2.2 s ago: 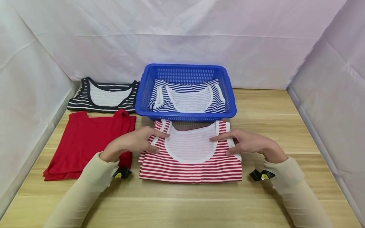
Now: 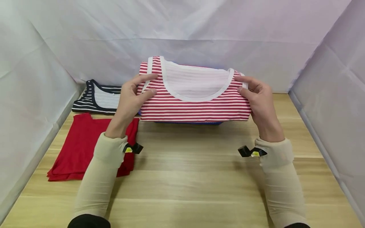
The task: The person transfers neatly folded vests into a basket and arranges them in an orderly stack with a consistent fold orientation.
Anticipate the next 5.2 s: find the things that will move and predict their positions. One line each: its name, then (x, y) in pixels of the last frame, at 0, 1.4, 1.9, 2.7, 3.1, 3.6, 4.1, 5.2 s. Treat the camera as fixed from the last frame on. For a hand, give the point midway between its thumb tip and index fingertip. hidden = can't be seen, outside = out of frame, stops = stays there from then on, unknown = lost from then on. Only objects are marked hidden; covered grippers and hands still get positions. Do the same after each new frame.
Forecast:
red and white striped vest: (195, 94) (191, 95) (190, 96) (189, 100) stops
left hand: (155, 83) (165, 87) (166, 89) (167, 90) (168, 92) (171, 101) (172, 102) (172, 99)
right hand: (238, 83) (220, 89) (216, 91) (217, 92) (217, 94) (214, 102) (212, 100) (211, 95)

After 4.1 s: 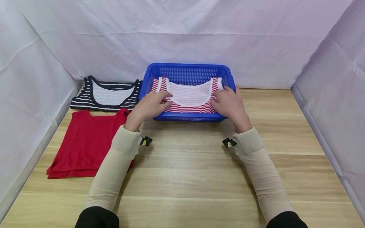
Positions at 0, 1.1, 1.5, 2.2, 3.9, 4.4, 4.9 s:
solid red vest: (91, 144) (91, 144) (91, 144) (91, 144) (102, 144) (98, 144) (94, 142)
left hand: (172, 100) (172, 96) (168, 94) (134, 97) unknown
right hand: (213, 97) (211, 92) (196, 98) (152, 124) (126, 138) (115, 143) (115, 143)

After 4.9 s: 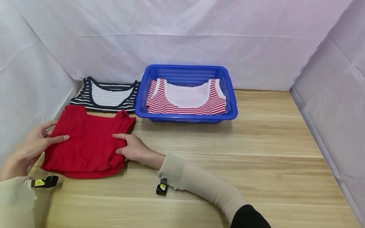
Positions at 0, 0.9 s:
solid red vest: (89, 143) (96, 119)
left hand: (63, 131) (59, 98)
right hand: (111, 144) (118, 108)

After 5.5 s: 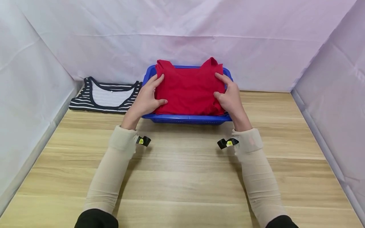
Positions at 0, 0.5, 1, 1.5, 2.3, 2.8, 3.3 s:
solid red vest: (189, 91) (189, 93) (189, 95) (187, 98) (186, 98) stops
left hand: (165, 87) (166, 89) (169, 91) (169, 93) (169, 100) (168, 100) (155, 89)
right hand: (215, 82) (214, 86) (210, 89) (208, 93) (205, 106) (201, 101) (191, 97)

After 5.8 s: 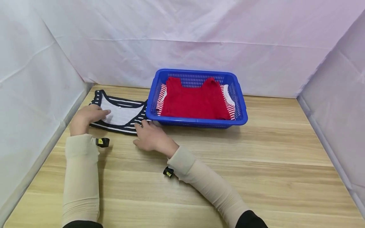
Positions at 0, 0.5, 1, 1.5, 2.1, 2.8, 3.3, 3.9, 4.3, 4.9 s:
black vest with white stripes: (119, 115) (118, 118) (117, 124) (116, 127) (113, 131) (108, 126) (107, 120) (112, 116) (123, 113) (135, 112)
left hand: (105, 115) (96, 108) (89, 112) (91, 112) (93, 114) (84, 101) (77, 91) (81, 85) (86, 84) (92, 78)
right hand: (133, 133) (136, 127) (134, 124) (134, 124) (129, 127) (123, 122) (121, 116) (122, 109) (134, 101) (151, 92)

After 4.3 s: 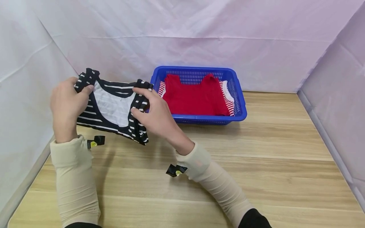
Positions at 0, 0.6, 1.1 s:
black vest with white stripes: (113, 108) (126, 105) (135, 102)
left hand: (84, 83) (89, 77) (98, 78)
right hand: (131, 98) (148, 90) (161, 85)

